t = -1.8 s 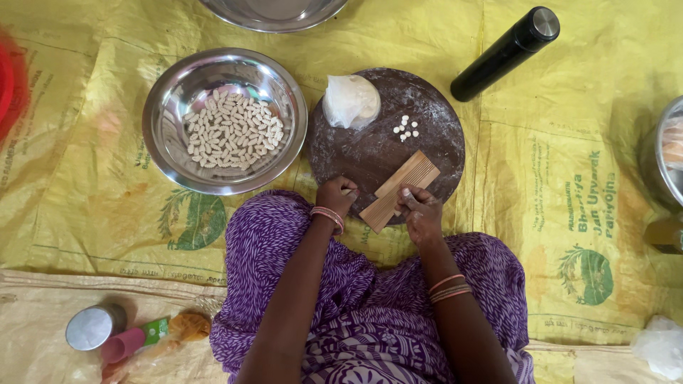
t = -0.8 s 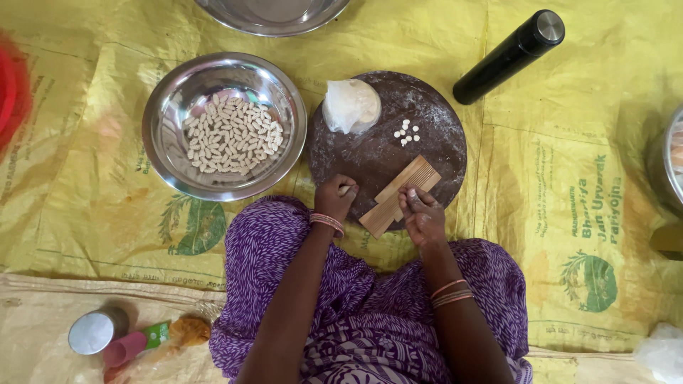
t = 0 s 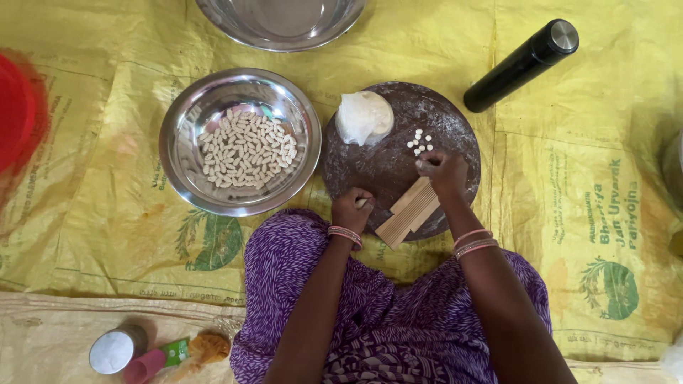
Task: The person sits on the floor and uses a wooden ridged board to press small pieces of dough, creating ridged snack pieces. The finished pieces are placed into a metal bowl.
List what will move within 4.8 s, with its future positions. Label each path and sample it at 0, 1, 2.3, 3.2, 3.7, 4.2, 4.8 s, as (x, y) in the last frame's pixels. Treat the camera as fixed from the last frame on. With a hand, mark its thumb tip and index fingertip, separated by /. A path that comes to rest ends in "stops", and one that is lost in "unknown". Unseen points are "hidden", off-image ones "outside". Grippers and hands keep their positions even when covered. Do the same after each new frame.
small dough piece: (420, 163) (408, 175) stops
left hand: (373, 201)/(368, 196) (381, 216)/(381, 211) (380, 216)/(381, 211) (377, 206)/(376, 204) stops
right hand: (421, 163)/(424, 158) (386, 223)/(386, 213) (386, 224)/(389, 215) (408, 211)/(402, 209) (403, 213)/(402, 211) (401, 214)/(396, 204) (405, 213)/(399, 206)

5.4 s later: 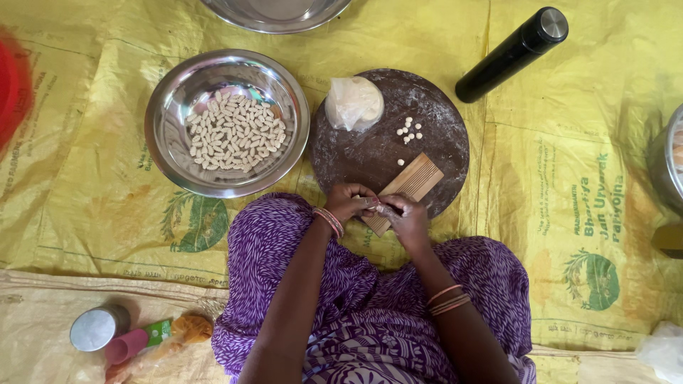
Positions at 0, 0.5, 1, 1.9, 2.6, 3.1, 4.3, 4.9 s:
elongated strip of dough: (359, 196) (358, 194) (352, 189) (352, 190) (352, 191) (352, 188) (352, 171) (359, 163)
small dough piece: (379, 207) (379, 205) (398, 200) (403, 199) (414, 194) (416, 195) hidden hidden
left hand: (373, 200)/(374, 197) (373, 197)/(373, 195) (368, 188)/(366, 187) (368, 190)/(365, 189) (369, 191)/(366, 190) (367, 187)/(364, 186) (357, 175)/(349, 161) (357, 163)/(353, 156)
right hand: (379, 205)/(381, 199) (388, 204)/(384, 203) (404, 199)/(401, 192) (404, 196)/(402, 193) (411, 191)/(405, 195) (416, 192)/(413, 195) (411, 180)/(412, 176) (406, 127)/(407, 123)

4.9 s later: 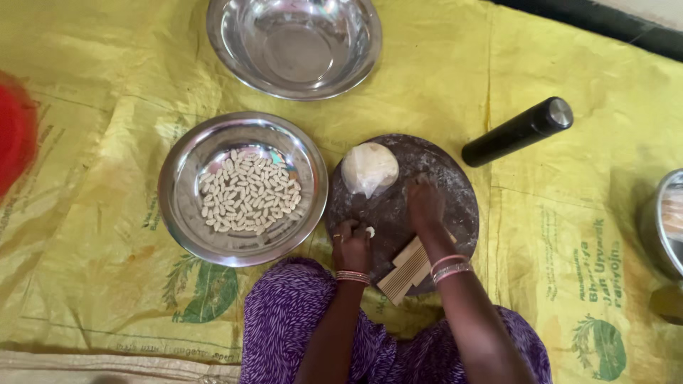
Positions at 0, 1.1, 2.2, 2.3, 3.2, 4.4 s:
wooden ridged board: (415, 265) (408, 266) (385, 269) (382, 268) (379, 275) (378, 268)
elongated strip of dough: (369, 231) (359, 245) stops
small dough piece: hidden (451, 270) hidden hidden (394, 259) hidden
left hand: (367, 232)/(364, 225) (379, 301)/(378, 273) (385, 300)/(375, 307) (384, 299)/(377, 308) (373, 293)/(374, 288) (379, 291)/(379, 280)
right hand: (413, 194)/(414, 190) (455, 264)/(444, 261) (427, 283)/(422, 277) (431, 283)/(422, 282) (390, 256)/(392, 251) (391, 262)/(392, 254)

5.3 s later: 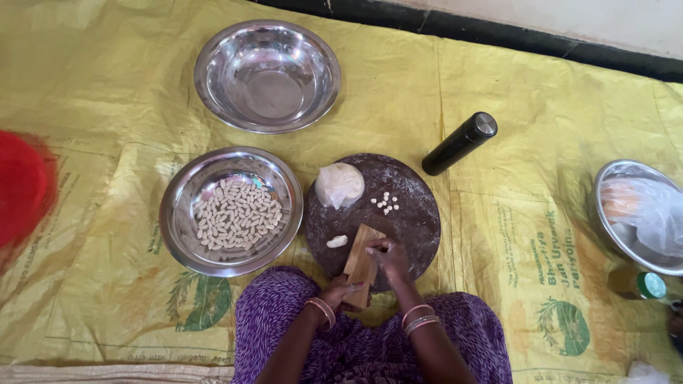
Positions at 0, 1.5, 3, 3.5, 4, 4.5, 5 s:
small dough piece: (370, 251) (372, 246) hidden (412, 205) stops
small dough piece: hidden (396, 208) (396, 208) (394, 215) (375, 258) stops
left hand: (365, 282)/(363, 279) (363, 287)/(361, 277) (369, 295)/(368, 283) (366, 293)/(356, 278) (365, 291)/(359, 281) (367, 297)/(359, 285) (367, 304)/(363, 293)
right hand: (367, 251)/(371, 247) (370, 246)/(384, 235) (399, 200)/(402, 195) (394, 216)/(394, 211) (374, 259)/(378, 255) (371, 265)/(376, 259) (373, 265)/(386, 244)

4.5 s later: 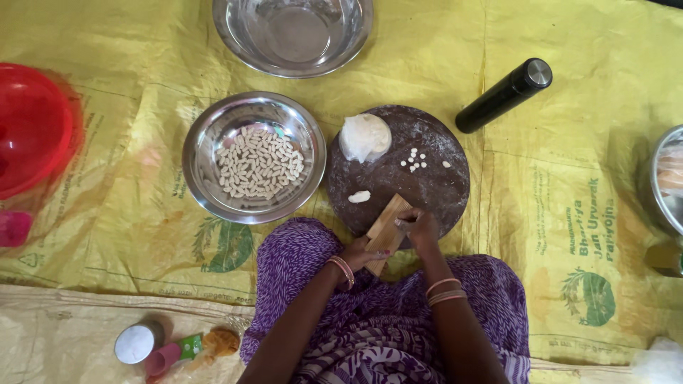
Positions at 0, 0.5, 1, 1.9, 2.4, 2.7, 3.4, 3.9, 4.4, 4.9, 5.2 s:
small dough piece: (398, 222) (399, 220) (400, 213) (401, 208) (434, 170) (434, 172) stops
small dough piece: hidden (410, 169) (410, 169) (410, 169) (410, 169) (410, 169) (414, 208) (402, 222) (395, 232) stops
left hand: (391, 253)/(382, 242) (390, 261)/(385, 250) (390, 257)/(387, 251) (387, 254)/(381, 240) (388, 257)/(383, 242) (387, 256)/(385, 244) (384, 261)/(378, 244) (387, 260)/(380, 245) (387, 262)/(377, 244) (381, 262)/(382, 250) (381, 263)/(380, 248)
right hand: (396, 223)/(401, 217) (396, 224)/(412, 203) (398, 217)/(411, 204) (400, 213)/(405, 205) (444, 175)/(445, 169) (428, 168)/(426, 161) (412, 207)/(414, 202) (402, 224)/(403, 222) (392, 231)/(399, 226) (390, 233)/(408, 215) (395, 227)/(409, 217)

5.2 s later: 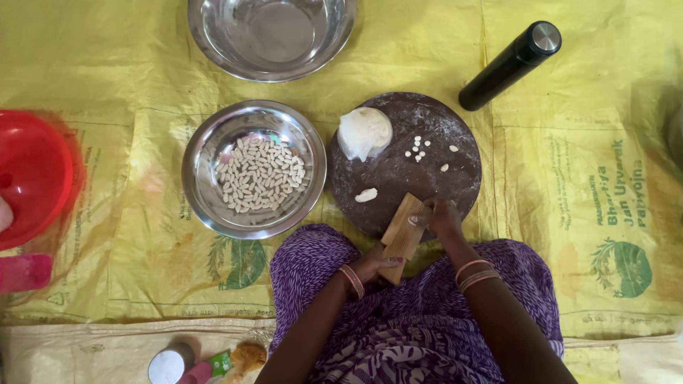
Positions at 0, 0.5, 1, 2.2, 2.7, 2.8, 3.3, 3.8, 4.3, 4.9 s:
small dough piece: (413, 220) (416, 210) (411, 207) (461, 158) stops
small dough piece: (423, 154) (423, 154) (423, 154) hidden hidden hidden (412, 216) (411, 217) (412, 210) (413, 203)
right hand: (413, 220)/(426, 207) (418, 207)/(427, 204) (411, 217)/(418, 204) (431, 141)/(426, 140) (434, 190)/(432, 186) (432, 195)/(432, 191) (410, 217)/(413, 209) (409, 219)/(428, 200) (411, 207)/(427, 197) (419, 187)/(427, 188)

